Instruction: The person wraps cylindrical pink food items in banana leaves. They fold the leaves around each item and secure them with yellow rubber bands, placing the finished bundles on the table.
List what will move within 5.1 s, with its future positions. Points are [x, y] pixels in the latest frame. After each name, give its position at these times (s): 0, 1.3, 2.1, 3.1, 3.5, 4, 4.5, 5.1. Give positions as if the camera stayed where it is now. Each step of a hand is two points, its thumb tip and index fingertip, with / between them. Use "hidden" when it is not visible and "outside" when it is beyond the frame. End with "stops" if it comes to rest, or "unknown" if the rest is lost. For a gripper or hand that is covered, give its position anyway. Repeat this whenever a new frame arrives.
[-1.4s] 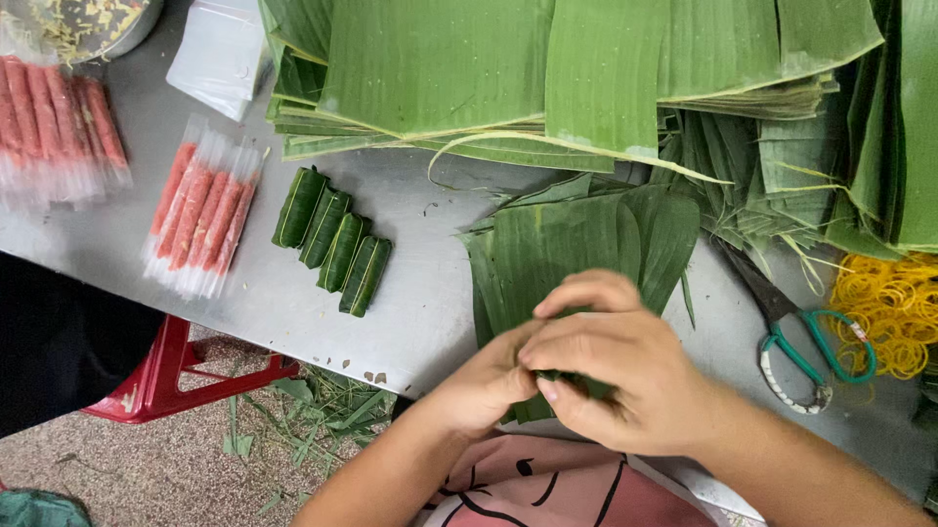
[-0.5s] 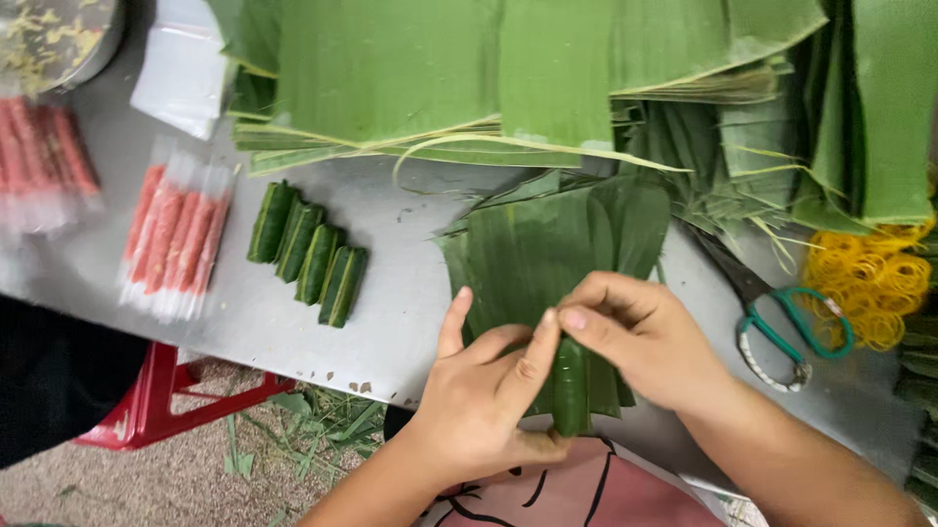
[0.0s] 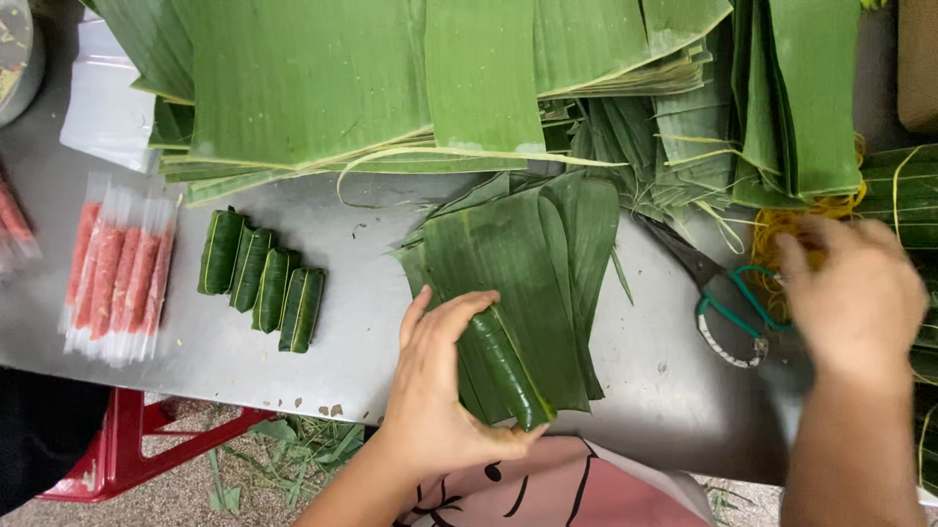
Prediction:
banana leaf bundle: [511, 366] [456, 327] [427, 341] [447, 421] [207, 284] [231, 288] stops
banana leaf strip: [484, 76] [484, 76] [484, 76] [484, 76] [478, 87] [55, 352] outside [413, 403]
yellow rubber band: hidden [470, 338] [457, 329] [451, 417] hidden hidden hidden hidden
left hand: [536, 421]/[483, 298] [487, 386]/[411, 262] [479, 370]/[379, 291] [445, 508]/[441, 341] [302, 347]/[192, 281] [36, 350]/[76, 314] [67, 483]/outside [386, 374]/[413, 351]
right hand: [787, 243]/[809, 233] [524, 423]/[526, 406] [617, 307]/[523, 287] [485, 326]/[478, 348] [546, 191]/[538, 223] [493, 359]/[509, 352] [390, 493]/[327, 395] [420, 375]/[417, 319]

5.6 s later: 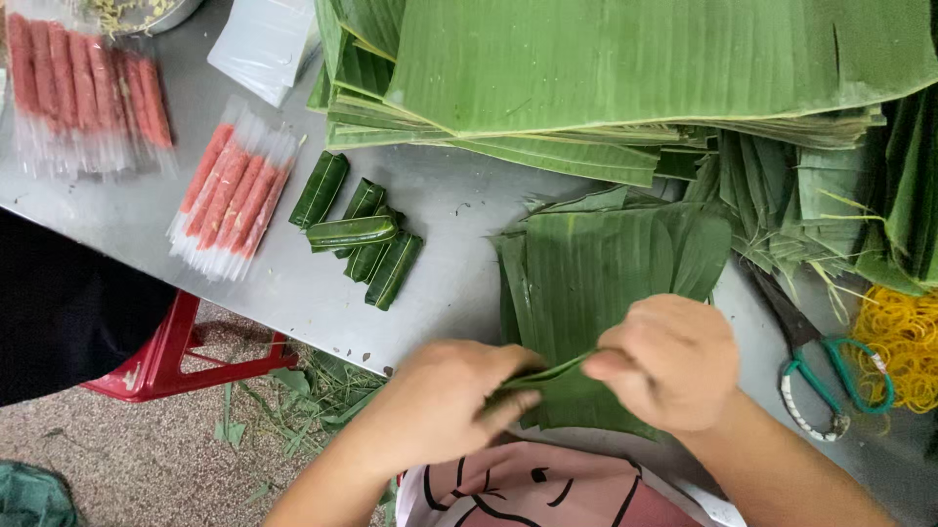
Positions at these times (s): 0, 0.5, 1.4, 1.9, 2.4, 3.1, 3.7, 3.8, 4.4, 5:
banana leaf strip: [539, 376] [596, 313] [597, 270] [600, 272] [603, 263] [603, 245] [584, 302] [589, 301] hidden hidden
banana leaf bundle: hidden hidden hidden hidden hidden hidden hidden hidden [602, 285] [598, 264]
left hand: [535, 405]/[538, 370] [253, 220]/[234, 207] [539, 316]/[555, 308] [557, 338]/[566, 317] [584, 305]/[583, 281] [594, 260]/[585, 244] [541, 353]/[566, 330] [547, 372]/[585, 337] [587, 310]/[590, 279] [580, 291]/[583, 258]
right hand: [567, 375]/[592, 339] [618, 402]/[589, 375] [638, 334]/[635, 354] [620, 348]/[632, 335] [618, 338]/[621, 313] [630, 286]/[620, 255] [617, 331]/[606, 293] [613, 355]/[604, 297] [603, 329]/[601, 287] [608, 286]/[604, 249]

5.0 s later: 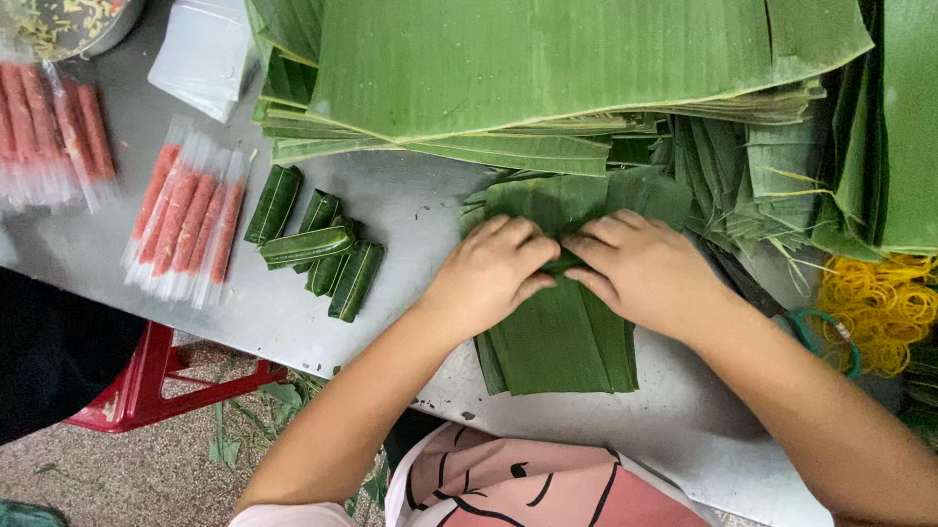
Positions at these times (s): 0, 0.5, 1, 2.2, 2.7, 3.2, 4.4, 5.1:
banana leaf bundle: [563, 259] [548, 219] [538, 296] [557, 378] [571, 375] [591, 372] [587, 357] [526, 321]
left hand: [547, 287]/[547, 254] [541, 240]/[541, 190] [553, 325]/[562, 265] [540, 383]/[559, 294] [541, 402]/[575, 321] [561, 383]/[594, 325] [595, 428]/[569, 277] [543, 382]/[501, 247]
right hand: [574, 280]/[568, 243] [559, 247]/[558, 202] [577, 295]/[552, 228] [550, 398]/[533, 339] [540, 423]/[534, 377] [606, 350]/[587, 331] [895, 302]/[902, 305] [583, 419]/[575, 406]

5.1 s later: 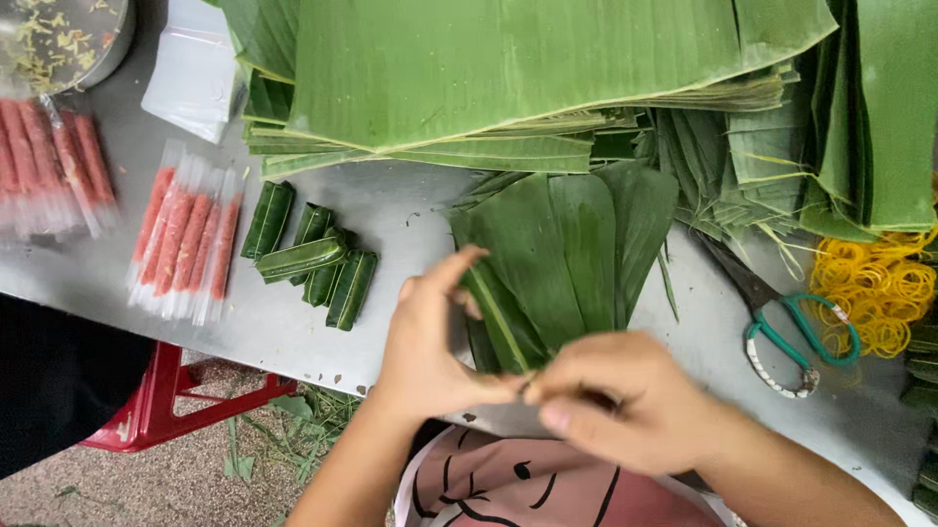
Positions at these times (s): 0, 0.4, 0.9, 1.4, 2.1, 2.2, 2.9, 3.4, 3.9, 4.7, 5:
banana leaf bundle: [506, 322] [485, 313] [502, 349] [520, 384] [284, 218] [278, 225] [280, 218] stops
large banana leaf sheet: [513, 66] [513, 66] [513, 66] [513, 66] [518, 58] [503, 51] [493, 132] [534, 65] [510, 83] stops
banana leaf strip: hidden hidden hidden hidden hidden hidden hidden [34, 381] [195, 213] [549, 352] [546, 320]
yellow rubber band: [509, 340] [509, 360] [551, 321] [546, 391] hidden hidden hidden hidden hidden hidden hidden
left hand: [527, 382]/[477, 250] [464, 360]/[501, 274] [548, 399]/[447, 300] [527, 457]/[522, 310] [285, 301]/[299, 247] [282, 285]/[280, 239] [373, 219]/[396, 201] outside [404, 310]/[412, 297] [528, 367]/[518, 354] [376, 329]/[381, 311]
right hand: [562, 417]/[555, 404] [528, 401]/[542, 378] [554, 354]/[517, 291] [554, 339]/[518, 338] [474, 136]/[465, 80] [500, 119]/[481, 86] [539, 247]/[501, 235] [557, 175]/[522, 153] [472, 281]/[449, 157] [534, 322]/[565, 310] [582, 341]/[564, 316]

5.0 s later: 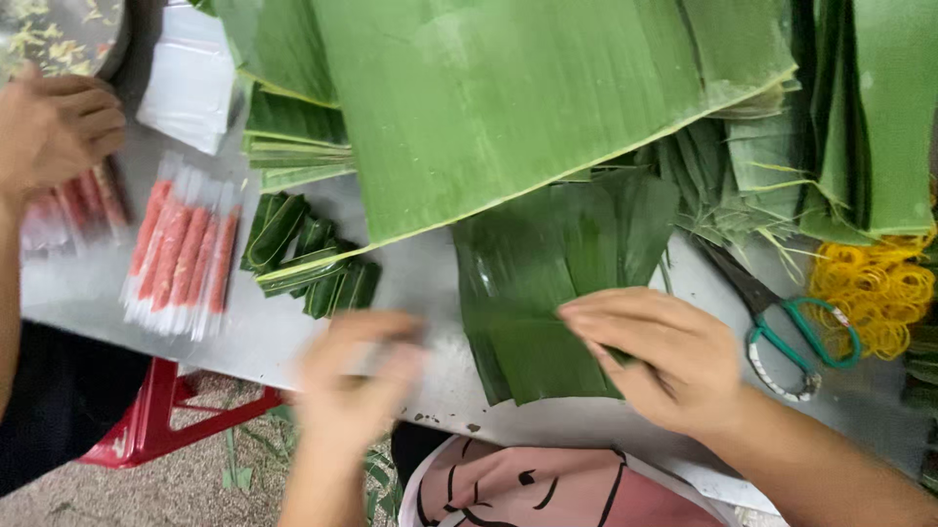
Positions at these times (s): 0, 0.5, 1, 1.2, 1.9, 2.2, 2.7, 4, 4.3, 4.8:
banana leaf strip: [550, 337] [528, 288] [523, 284] [523, 284] [522, 273] [523, 273] [521, 256] hidden hidden hidden
pink food stick in plastic: hidden [208, 246] [496, 326] [520, 326] [519, 310] hidden hidden hidden hidden hidden
banana leaf bundle: hidden hidden hidden hidden hidden hidden hidden [513, 314] [513, 305] [503, 266]
left hand: [379, 345]/[382, 326] [215, 284]/[196, 279] [477, 333]/[490, 315] [478, 324]/[487, 327] [516, 323]/[508, 301] [521, 335]/[512, 309] [508, 282]/[499, 265] [503, 321]/[496, 304] [512, 320]/[503, 294] [502, 279]/[491, 256]
right hand: [586, 355]/[567, 331] [546, 367]/[509, 342] [550, 339]/[540, 325] [569, 325]/[572, 344] [551, 336]/[542, 311] [549, 336]/[542, 307] [563, 297]/[538, 264] [539, 344]/[527, 308] [533, 321]/[527, 294] [527, 285]/[515, 258]

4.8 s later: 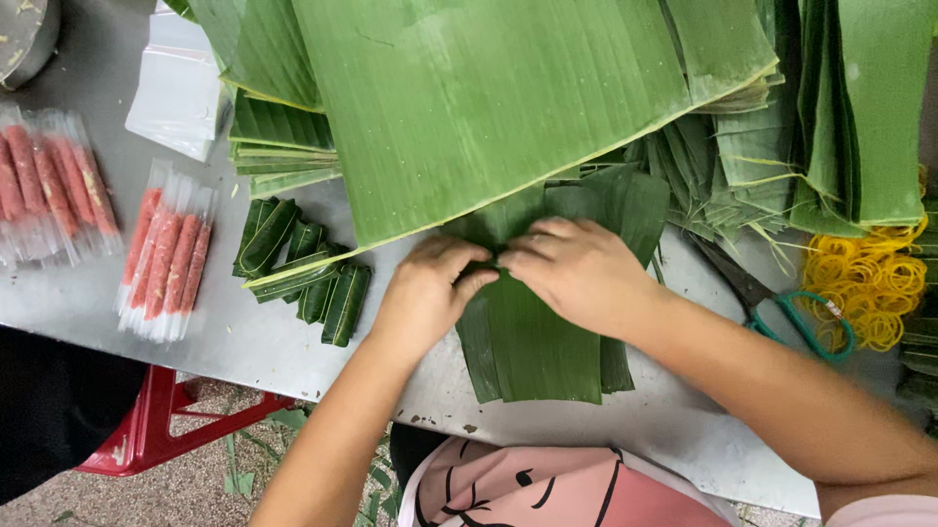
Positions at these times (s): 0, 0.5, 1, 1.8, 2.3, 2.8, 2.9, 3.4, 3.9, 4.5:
banana leaf bundle: [495, 263] [489, 229] [498, 285] [540, 316] [537, 372] [572, 365] [584, 360] [610, 389] [595, 390] [574, 381]
left hand: [495, 277]/[483, 255] [482, 247]/[466, 203] [506, 287]/[497, 248] [538, 368]/[526, 284] [505, 373]/[571, 356] [556, 394]/[575, 317] [561, 384]/[585, 318] [616, 436]/[594, 340] [601, 452]/[577, 326] [568, 455]/[580, 316]
right hand: [520, 282]/[508, 256] [517, 244]/[500, 205] [530, 296]/[523, 233] [543, 381]/[517, 311] [531, 387]/[529, 356] [584, 324]/[559, 315] [600, 327]/[576, 316] [739, 300]/[745, 282] [864, 286]/[877, 279] [627, 356]/[629, 346]

